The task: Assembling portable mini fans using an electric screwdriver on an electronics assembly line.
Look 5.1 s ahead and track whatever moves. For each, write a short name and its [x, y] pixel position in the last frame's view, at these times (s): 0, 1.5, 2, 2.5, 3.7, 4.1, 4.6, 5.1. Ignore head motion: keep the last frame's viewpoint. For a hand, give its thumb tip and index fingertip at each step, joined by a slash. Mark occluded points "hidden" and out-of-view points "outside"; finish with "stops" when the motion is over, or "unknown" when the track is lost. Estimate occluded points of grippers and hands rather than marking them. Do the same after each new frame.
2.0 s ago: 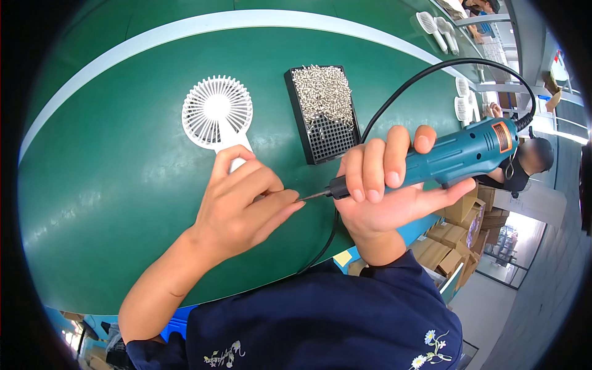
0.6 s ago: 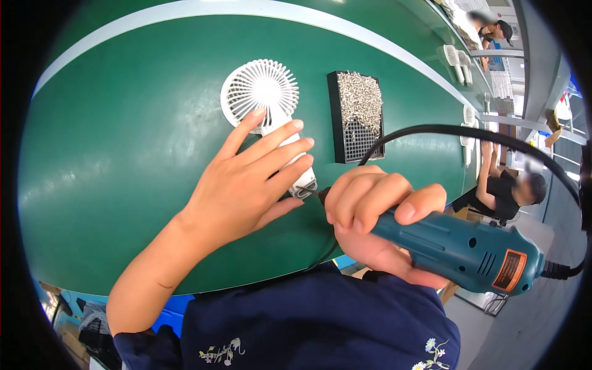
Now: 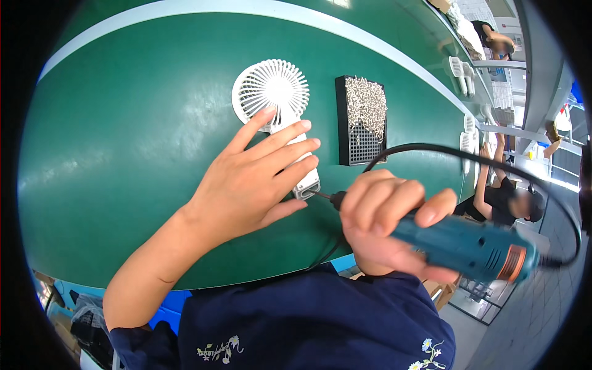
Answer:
teal electric screwdriver: [449, 243] [440, 215] [382, 188] [465, 180] [449, 185] [450, 205] [457, 229] [444, 246]
white handheld mini fan: [284, 123] outside stops
right hand: [450, 289]/[433, 214] [376, 227]/[381, 182] [387, 227]/[328, 167] [466, 215]/[449, 152] [474, 223]/[447, 162] [460, 250]/[445, 185] [454, 271]/[442, 205] [438, 294]/[429, 220]

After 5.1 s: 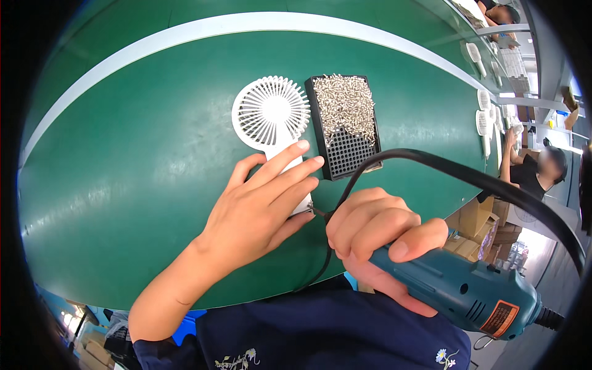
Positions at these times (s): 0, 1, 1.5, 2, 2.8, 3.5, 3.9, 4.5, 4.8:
teal electric screwdriver: [435, 276] [433, 269] [446, 281] [440, 270] [438, 304] [363, 330] [337, 346] [435, 208] [436, 196]
white handheld mini fan: [281, 145] [237, 168] [237, 174] [237, 174] [237, 174] [236, 175] [240, 173] [244, 170] [247, 147]
left hand: [298, 218]/[311, 185] [265, 229]/[271, 209] [300, 280]/[308, 258] [292, 267]/[283, 263] [296, 277]/[291, 263] [264, 244]/[273, 205] unknown
right hand: [428, 325]/[409, 249] [438, 301]/[396, 265] [468, 307]/[448, 267] [450, 298]/[419, 269] [449, 332]/[407, 300] [372, 369]/[334, 310] outside/[311, 326] [468, 239]/[435, 185] [448, 223]/[417, 176]

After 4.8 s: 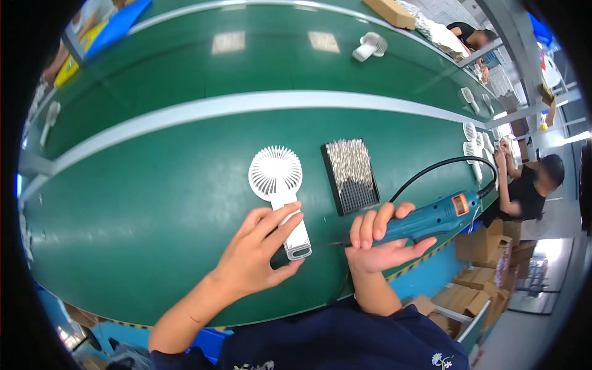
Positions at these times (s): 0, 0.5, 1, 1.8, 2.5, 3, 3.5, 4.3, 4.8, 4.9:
teal electric screwdriver: [421, 222] [396, 221] [342, 273] [279, 220] [240, 182] [384, 228] [440, 211] [426, 204] [409, 202] [422, 205]
white handheld mini fan: [283, 197] [249, 13] stops
white handheld mini fan: [50, 121] [50, 121] [50, 121] [55, 116] [90, 180] [215, 214] [258, 208] [260, 206] [257, 211] [261, 206]
left hand: [296, 260]/[302, 217] [293, 179]/[295, 150] [111, 140]/[105, 130] [55, 133]/[46, 136] [121, 199]/[107, 174] [260, 247]/[249, 217] [286, 266]/[287, 228] [316, 242]/[319, 232] [310, 240]/[308, 232] [315, 240]/[313, 230]
right hand: [436, 242]/[403, 209] [408, 240]/[370, 216] [336, 314]/[305, 254] [280, 276]/[268, 240] [236, 224]/[222, 207] [449, 243]/[419, 194] [452, 243]/[413, 197] [437, 247]/[392, 205] [425, 230]/[379, 200] [440, 231]/[397, 199]

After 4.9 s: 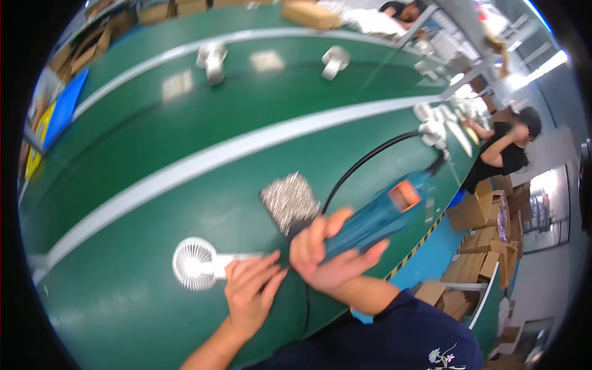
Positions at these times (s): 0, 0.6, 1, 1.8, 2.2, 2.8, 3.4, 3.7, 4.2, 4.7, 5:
teal electric screwdriver: [365, 225] [374, 216] [370, 216] [380, 265] [359, 268] [347, 274] [387, 223] [378, 222] [409, 198] [402, 199] [393, 193]
white handheld mini fan: [216, 265] [216, 265] [216, 263] [216, 265] [227, 274] stops
left hand: [281, 276]/[276, 269] [285, 278]/[278, 270] [288, 279]/[279, 271] [259, 278]/[254, 253] [274, 286]/[267, 266] [273, 288]/[267, 266] [270, 286]/[269, 270] [266, 284]/[266, 270] [267, 278]/[264, 262] [270, 279]/[266, 264] [273, 279]/[268, 267]
right hand: [394, 243]/[334, 229] [408, 227]/[347, 215] [406, 223]/[345, 211] [404, 303]/[341, 261] [387, 309]/[326, 256] [371, 322]/[308, 260] [427, 254]/[373, 201] [408, 259]/[354, 198] [433, 223]/[392, 178] [434, 219]/[384, 180] [425, 207]/[374, 176]

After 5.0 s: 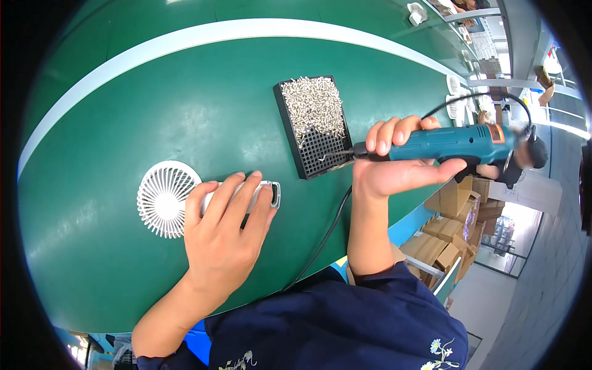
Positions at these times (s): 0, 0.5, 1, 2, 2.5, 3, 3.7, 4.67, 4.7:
teal electric screwdriver: [439, 145] [438, 144] [433, 141] [425, 181] [426, 237] [413, 253] [402, 260] [449, 224] [440, 233]
white handheld mini fan: [204, 198] [206, 204] [204, 210] [197, 210] [204, 205] [195, 206] [192, 211] [204, 205] [204, 204]
left hand: [260, 208]/[260, 191] [264, 207]/[262, 190] [266, 206]/[264, 191] [277, 219]/[272, 207] [275, 225]/[274, 211] [246, 208]/[253, 187] [245, 209]/[252, 188] [239, 210]/[256, 187] [240, 210]/[256, 188]
right hand: [465, 175]/[428, 118] [465, 174]/[429, 123] [465, 163]/[427, 119] [463, 210]/[426, 152] [441, 285]/[389, 223] [422, 303]/[392, 229] [405, 314]/[367, 224] [474, 244]/[430, 215] [468, 256]/[421, 232]

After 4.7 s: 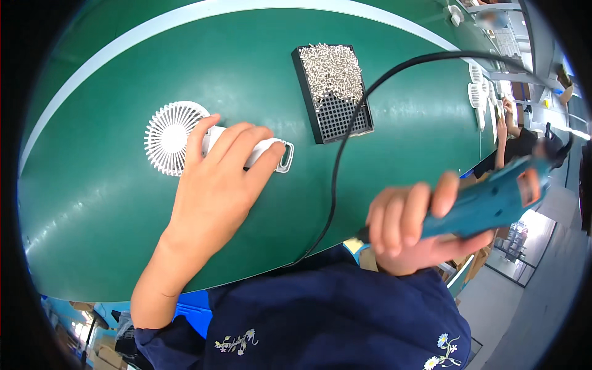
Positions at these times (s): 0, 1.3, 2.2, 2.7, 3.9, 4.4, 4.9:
teal electric screwdriver: [462, 209] [460, 171] [418, 103] [412, 104] [394, 106] hidden hidden
white handheld mini fan: [214, 144] [209, 1] hidden hidden hidden hidden hidden
left hand: [254, 172]/[273, 149] [245, 82]/[259, 78] [297, 172]/[300, 155] [291, 166]/[290, 156] [294, 175]/[290, 165] [293, 169]/[288, 159] [295, 165]/[290, 156]
right hand: [489, 241]/[444, 203] [478, 182]/[451, 160] [452, 125]/[389, 74] [447, 121]/[380, 77] [429, 119]/[361, 87] [433, 153]/[384, 103] [365, 203]/[348, 170]

